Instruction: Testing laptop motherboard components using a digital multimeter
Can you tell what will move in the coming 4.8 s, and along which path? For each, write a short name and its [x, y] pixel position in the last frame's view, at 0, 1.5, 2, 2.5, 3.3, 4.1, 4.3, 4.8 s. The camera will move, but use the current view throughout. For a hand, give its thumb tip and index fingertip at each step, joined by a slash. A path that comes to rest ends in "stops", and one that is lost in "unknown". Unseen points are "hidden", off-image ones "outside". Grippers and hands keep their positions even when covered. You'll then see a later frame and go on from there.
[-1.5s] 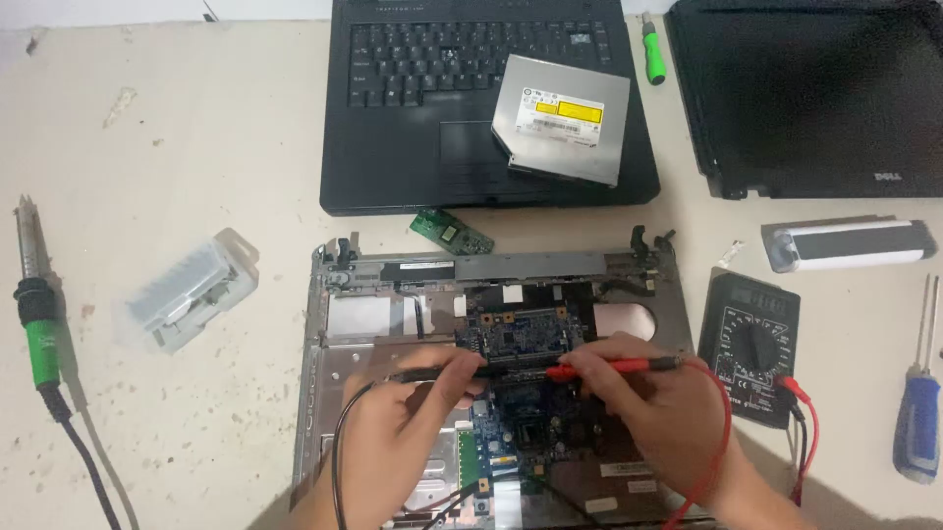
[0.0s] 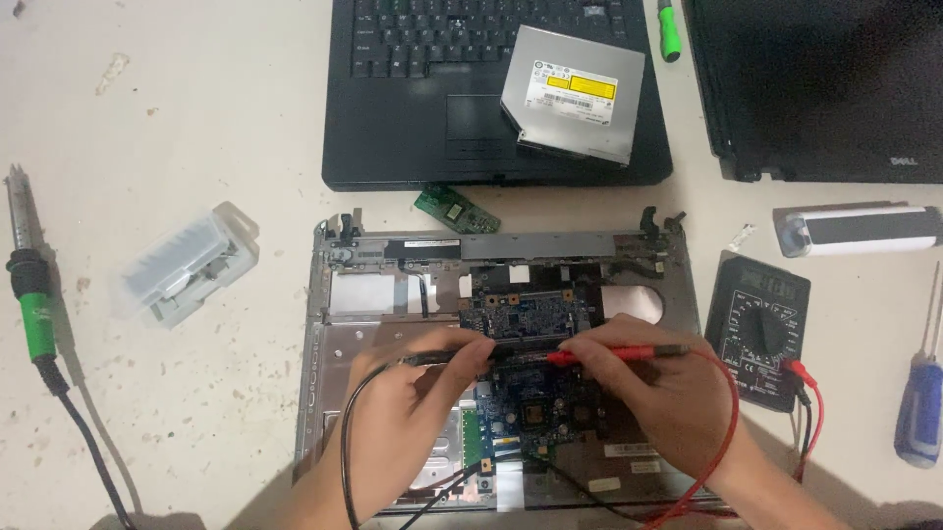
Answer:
red multimeter probe: [614, 353] [630, 349] [624, 349] [623, 341] [657, 319] [632, 338] [619, 338] [612, 345]
black multimeter probe: [460, 355] [462, 355] [463, 354] [467, 359] [449, 337] [444, 349] [448, 346] [453, 346]
left hand: [480, 350]/[490, 369] [480, 350]/[491, 359] [482, 351]/[492, 360] [480, 351]/[492, 360] [442, 310]/[495, 338] [454, 326]/[481, 388] [457, 328]/[481, 386] [465, 335]/[479, 381]
right hand: [585, 343]/[566, 360] [602, 331]/[582, 353] [593, 335]/[576, 356] [600, 327]/[580, 339] [672, 285]/[672, 334] [609, 319]/[590, 362] [599, 321]/[583, 346] [588, 332]/[572, 348]

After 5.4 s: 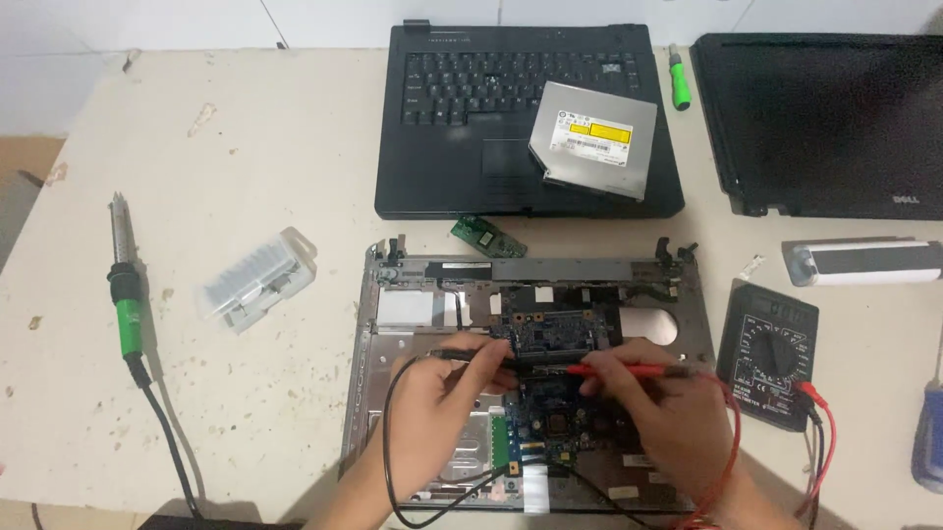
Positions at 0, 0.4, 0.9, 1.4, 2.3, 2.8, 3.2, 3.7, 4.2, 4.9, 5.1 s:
left hand: [498, 349]/[516, 387] [500, 350]/[520, 387] [500, 350]/[518, 385] [499, 349]/[520, 388] [492, 355]/[514, 395] [485, 355]/[510, 393] [490, 356]/[514, 389] [485, 354]/[508, 377] [486, 353]/[501, 369] [487, 354]/[505, 375] [488, 355]/[507, 378]
right hand: [604, 355]/[586, 378] [606, 356]/[590, 372] [597, 363]/[582, 380] [604, 350]/[589, 373] [597, 365]/[587, 371] [601, 360]/[587, 378] [597, 353]/[584, 371] [586, 363]/[570, 377] [589, 357]/[576, 374] [591, 358]/[578, 372] [584, 363]/[572, 377]

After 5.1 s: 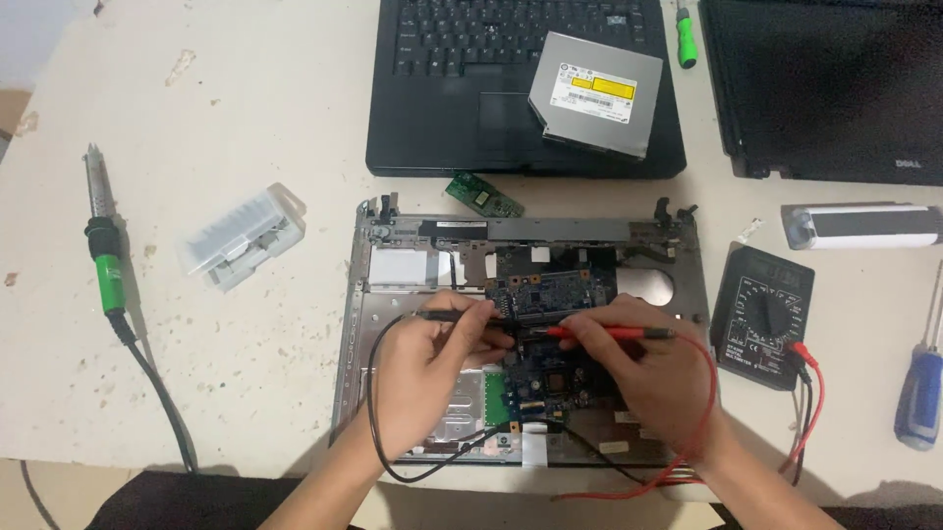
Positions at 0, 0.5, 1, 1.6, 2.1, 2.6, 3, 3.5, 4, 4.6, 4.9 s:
red multimeter probe: [609, 333] [611, 330] [606, 330] [609, 331] [612, 329] [606, 333] [626, 320] [646, 333] [664, 328] [631, 346] [635, 344]
black multimeter probe: [469, 319] [468, 320] [466, 320] [467, 318] [469, 320] [470, 320] [464, 323] [509, 356] [478, 347] [459, 382] [483, 379]
left hand: [484, 309]/[502, 333] [485, 309]/[503, 335] [484, 309]/[497, 329] [485, 308]/[500, 326] [486, 309]/[502, 336] [486, 309]/[505, 335] [482, 315]/[505, 311] [545, 343]/[551, 340] [546, 344]/[526, 361] [489, 382]/[505, 379] [518, 375]/[531, 372]
right hand: [579, 318]/[567, 333] [585, 314]/[571, 329] [579, 315]/[564, 328] [582, 316]/[567, 338] [585, 312]/[571, 332] [577, 320]/[560, 335] [603, 303]/[584, 324] [615, 314]/[593, 335] [634, 312]/[618, 341] [599, 331]/[596, 374] [607, 329]/[604, 370]

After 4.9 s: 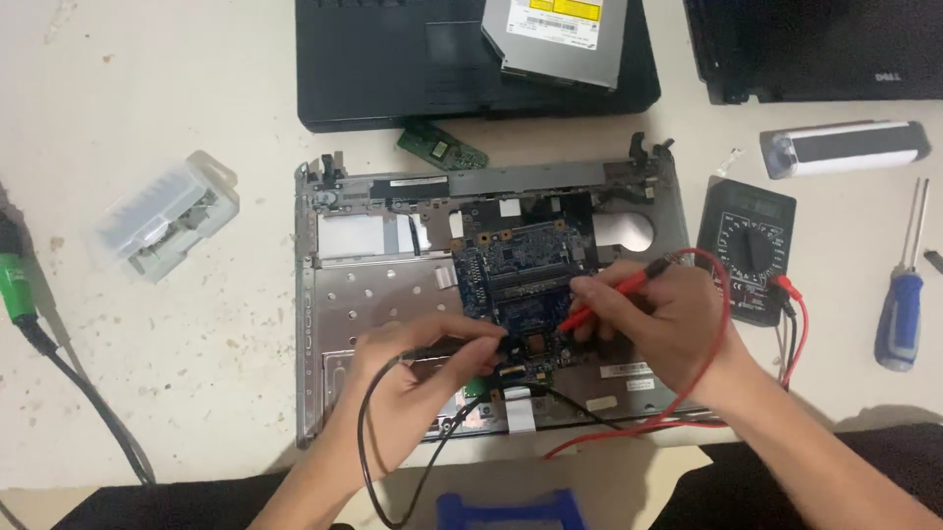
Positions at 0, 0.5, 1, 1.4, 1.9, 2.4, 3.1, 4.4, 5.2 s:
right hand: [582, 282]/[581, 325] [582, 289]/[581, 324] [580, 292]/[577, 328] [581, 294]/[582, 334] [582, 293]/[583, 330] [579, 303]/[583, 338] [578, 302]/[580, 332] [575, 303]/[577, 331] [571, 316]/[571, 332]

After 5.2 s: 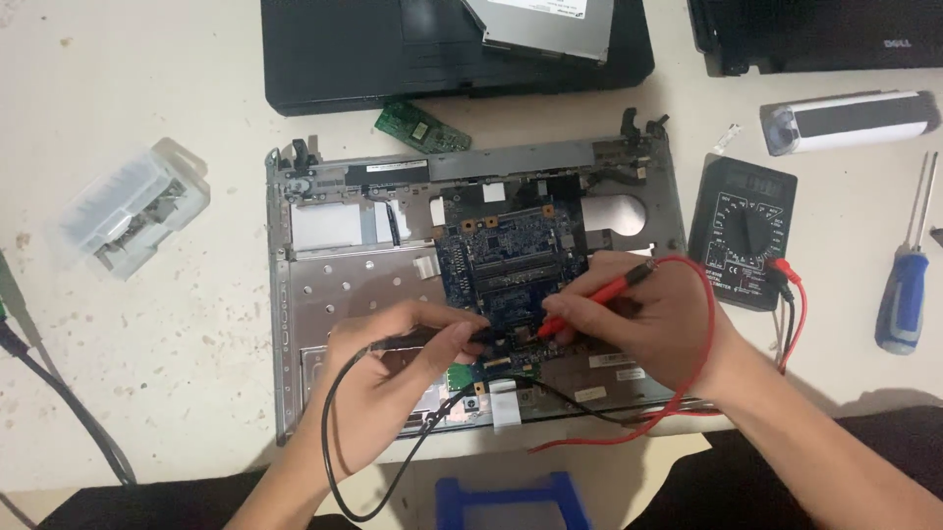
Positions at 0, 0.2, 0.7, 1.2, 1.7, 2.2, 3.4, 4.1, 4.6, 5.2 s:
red multimeter probe: [594, 300] [595, 296] [593, 296] [595, 303] [650, 286] [643, 294] [641, 295] [636, 317] [640, 321] [604, 345]
black multimeter probe: [433, 337] [435, 339] [430, 338] [425, 332] [446, 330] [438, 328] [437, 335] [468, 359] [460, 353] [439, 342]
left hand: [463, 327]/[481, 330] [465, 328]/[482, 328] [467, 329]/[481, 329] [463, 321]/[482, 329] [482, 316]/[495, 322] [480, 315]/[492, 330] [479, 322]/[471, 336] [508, 346]/[497, 353] [502, 339]/[491, 347] [485, 329]/[478, 339]
right hand: [556, 305]/[558, 322] [559, 296]/[559, 313] [555, 298]/[549, 314] [553, 302]/[552, 323] [617, 277]/[607, 304] [603, 288]/[610, 317] [598, 290]/[611, 322] [587, 309]/[608, 333] [593, 317]/[602, 330] [549, 346]/[538, 335]

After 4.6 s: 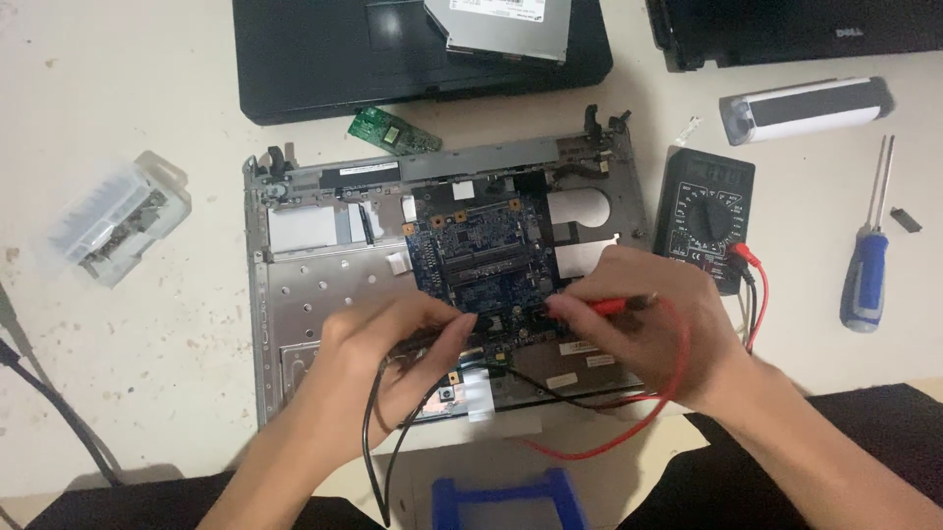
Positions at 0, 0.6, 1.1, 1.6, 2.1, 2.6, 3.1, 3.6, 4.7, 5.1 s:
red multimeter probe: [601, 306] [566, 330] [565, 332] [567, 333] [566, 328] [554, 327] stops
black multimeter probe: [427, 343] [408, 334] [407, 335] [402, 330] [399, 331] [396, 333] [390, 332] [390, 332] [390, 332] [387, 322]
left hand: [467, 328]/[458, 336] [451, 319]/[447, 329] [446, 327]/[451, 334] [439, 320]/[437, 338] [431, 321]/[429, 342] [428, 322]/[426, 345] [424, 322]/[425, 342] [425, 323]/[424, 338] [425, 320]/[426, 332] [426, 306]/[424, 329]
right hand: [556, 305]/[567, 317] [514, 333]/[504, 324] [509, 335]/[497, 327] [512, 342]/[500, 335] [511, 334]/[497, 327] [504, 336]/[492, 317] [505, 329]/[493, 321] [504, 333]/[492, 322] [504, 339]/[490, 326] [506, 330]/[495, 316]

